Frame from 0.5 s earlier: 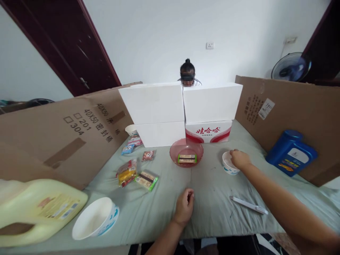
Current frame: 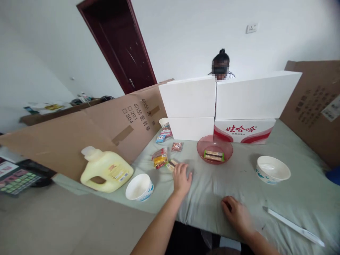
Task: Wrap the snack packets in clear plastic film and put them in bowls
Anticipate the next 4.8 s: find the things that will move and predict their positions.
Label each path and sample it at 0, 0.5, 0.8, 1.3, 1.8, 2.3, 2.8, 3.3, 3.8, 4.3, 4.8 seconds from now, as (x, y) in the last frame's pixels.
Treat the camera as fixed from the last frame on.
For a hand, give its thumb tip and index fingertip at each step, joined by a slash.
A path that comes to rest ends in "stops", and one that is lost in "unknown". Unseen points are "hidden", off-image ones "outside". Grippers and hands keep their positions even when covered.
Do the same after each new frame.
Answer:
green-edged biscuit packet: (172, 166) (192, 181) (214, 199) (217, 196) (218, 196) (219, 196) (213, 195) (219, 198) (218, 197) (219, 202) (221, 202)
clear plastic film: (172, 166) (192, 180) (214, 199) (219, 196) (220, 196) (219, 196) (213, 195) (221, 198) (219, 192) (220, 197) (230, 192)
white craft knife: (294, 227) (294, 227) (294, 227) (294, 227) (238, 195) (255, 206) (282, 217) stops
left hand: (190, 174)/(188, 167) (194, 186)/(194, 174) (206, 191)/(208, 185) (221, 209)/(226, 199) (220, 209)/(226, 203) (213, 199)/(215, 197) (205, 192)/(205, 193) (199, 200)/(200, 201) (208, 197)/(209, 186) (207, 207)/(209, 208) (222, 207)/(221, 193)
right hand: (223, 202)/(222, 205) (223, 202)/(221, 202) (223, 199)/(225, 189) (233, 200)/(234, 193) (242, 201)/(237, 197) (255, 208)/(248, 204) (224, 205)/(219, 194) (255, 208)/(248, 202) (232, 199)/(227, 190) (239, 220)/(237, 224) (228, 217)/(228, 192)

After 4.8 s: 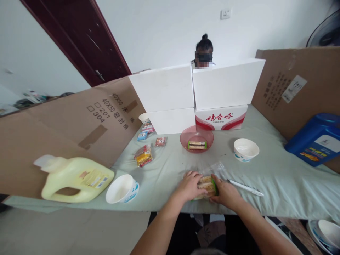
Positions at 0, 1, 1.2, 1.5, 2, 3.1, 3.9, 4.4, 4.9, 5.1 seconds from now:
green-edged biscuit packet: (206, 186) (188, 158) (196, 129) (202, 136) (197, 141) stops
clear plastic film: (212, 176) (199, 181) (196, 176) (196, 177) (203, 178) (203, 185) (199, 179) (197, 186) (199, 190) (201, 194)
left hand: (206, 191)/(205, 178) (191, 160)/(188, 153) (193, 135)/(194, 129) (201, 134)/(203, 132) (198, 192)/(198, 185) (194, 194)/(194, 184) (206, 204)/(206, 176) (187, 187)/(185, 171) (178, 214)/(181, 217) (179, 198)/(178, 201)
right hand: (212, 197)/(211, 176) (213, 198)/(210, 178) (213, 198)/(211, 178) (213, 198)/(211, 178) (212, 194)/(216, 175) (218, 190)/(215, 181) (205, 189)/(203, 186) (212, 187)/(212, 172) (230, 210)/(226, 214) (226, 193)/(225, 201)

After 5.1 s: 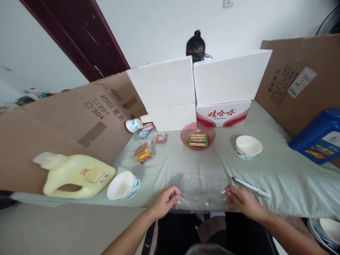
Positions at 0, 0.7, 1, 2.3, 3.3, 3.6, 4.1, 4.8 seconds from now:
clear plastic film: (202, 191) (201, 188) (192, 187) (199, 189) (199, 181) (205, 182) (197, 187) (198, 191)
left hand: (179, 195)/(179, 198) (179, 180)/(179, 174) (209, 200)/(211, 186) (174, 204)/(178, 204) (176, 176)/(176, 171) (202, 189)/(203, 181) (210, 203)/(215, 198) (197, 200)/(198, 199)
right hand: (227, 191)/(226, 199) (221, 179)/(222, 171) (222, 180)/(220, 173) (227, 205)/(221, 203) (222, 177)/(222, 176) (224, 177)/(223, 179) (216, 203)/(206, 177) (207, 207)/(200, 195)

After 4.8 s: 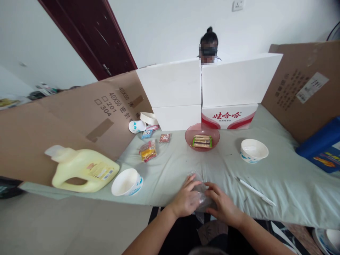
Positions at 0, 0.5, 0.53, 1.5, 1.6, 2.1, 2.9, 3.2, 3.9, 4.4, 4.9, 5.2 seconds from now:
clear plastic film: (201, 193) (199, 186) (199, 186) (200, 186) (200, 188) (209, 189) (204, 185) (206, 182) (233, 166) (249, 146) (250, 147) hidden
white craft knife: (257, 192) (257, 192) (257, 192) (257, 192) (257, 192) (257, 192) (257, 192) (257, 192) (257, 192) (257, 192) (257, 192) (249, 188)
yellow snack packet: (148, 153) (148, 153) (148, 153) (148, 153) (148, 153) (148, 153) (148, 153) (148, 153) (148, 153) (148, 153) (148, 153) (163, 161)
red and white snack packet: (150, 157) (150, 157) (150, 157) (150, 157) (150, 157) (150, 157) (150, 157) (150, 157) (150, 157) (150, 157) (150, 157) (165, 166)
left hand: (200, 202)/(201, 200) (196, 182)/(194, 180) (196, 183)/(194, 180) (195, 184)/(199, 182) (200, 187)/(203, 184) (205, 191)/(213, 190) (203, 184)/(197, 172) (205, 177)/(205, 178) (195, 176)/(196, 177) (203, 181)/(204, 183) (180, 164)/(180, 157) (157, 158)/(154, 146)
right hand: (209, 209)/(203, 197) (208, 200)/(202, 186) (208, 200)/(202, 187) (203, 204)/(199, 203) (204, 202)/(201, 202) (213, 199)/(210, 201) (207, 179)/(208, 180) (210, 176)/(209, 179) (240, 158)/(236, 165) (254, 145)/(253, 145) (248, 148)/(247, 148) (248, 181)/(246, 179)

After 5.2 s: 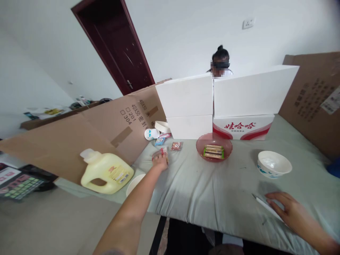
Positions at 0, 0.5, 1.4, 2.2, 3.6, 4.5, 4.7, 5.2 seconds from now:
white craft knife: (268, 208) (266, 204) (242, 201) (233, 193) (292, 219) stops
yellow snack packet: (175, 169) (209, 192) (219, 193) (218, 188) (219, 190) (218, 181) (211, 196) (212, 194)
red and white snack packet: (176, 175) (210, 200) (220, 192) (220, 187) (222, 190) (220, 174) (224, 178) (212, 155)
clear plastic film: (164, 154) (210, 199) (220, 192) (219, 188) (221, 190) (213, 202) (211, 198) (212, 196)
left hand: (169, 165)/(166, 153) (213, 194)/(213, 189) (209, 190)/(205, 185) (220, 209)/(224, 197) (212, 213)/(212, 217) (217, 180)/(218, 172) (213, 165)/(213, 165) (213, 205)/(216, 187)
right hand: (268, 200)/(265, 198) (269, 215)/(261, 207) (247, 209)/(233, 198) (239, 197)/(227, 191) (245, 208)/(234, 204) (224, 212)/(230, 189) (224, 211)/(227, 191) (222, 208)/(226, 193)

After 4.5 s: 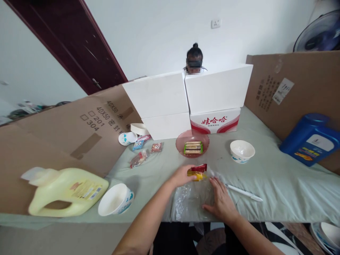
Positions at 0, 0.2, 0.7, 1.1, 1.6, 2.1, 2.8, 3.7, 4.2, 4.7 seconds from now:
yellow snack packet: (198, 176) (192, 191) (192, 188) (222, 172) (198, 136) (191, 137) stops
red and white snack packet: (199, 169) (203, 172) (190, 151) stops
clear plastic film: (192, 197) (191, 193) (191, 191) (187, 179) (190, 193) (196, 182) (199, 191) (197, 202) (197, 195) (199, 192)
left hand: (196, 175)/(197, 167) (191, 161)/(192, 161) (193, 199)/(196, 182) (221, 181)/(219, 166) (198, 142)/(198, 130) (202, 204)/(205, 194) (190, 190)/(189, 174) (176, 196)/(179, 198) (179, 191)/(181, 191) (177, 185)/(176, 180)
right hand: (205, 202)/(209, 180) (205, 202)/(206, 183) (203, 200)/(206, 185) (205, 199)/(207, 188) (205, 199)/(206, 185) (205, 199)/(206, 185) (206, 184)/(207, 168) (218, 196)/(215, 199) (216, 185)/(213, 186) (220, 183)/(218, 182)

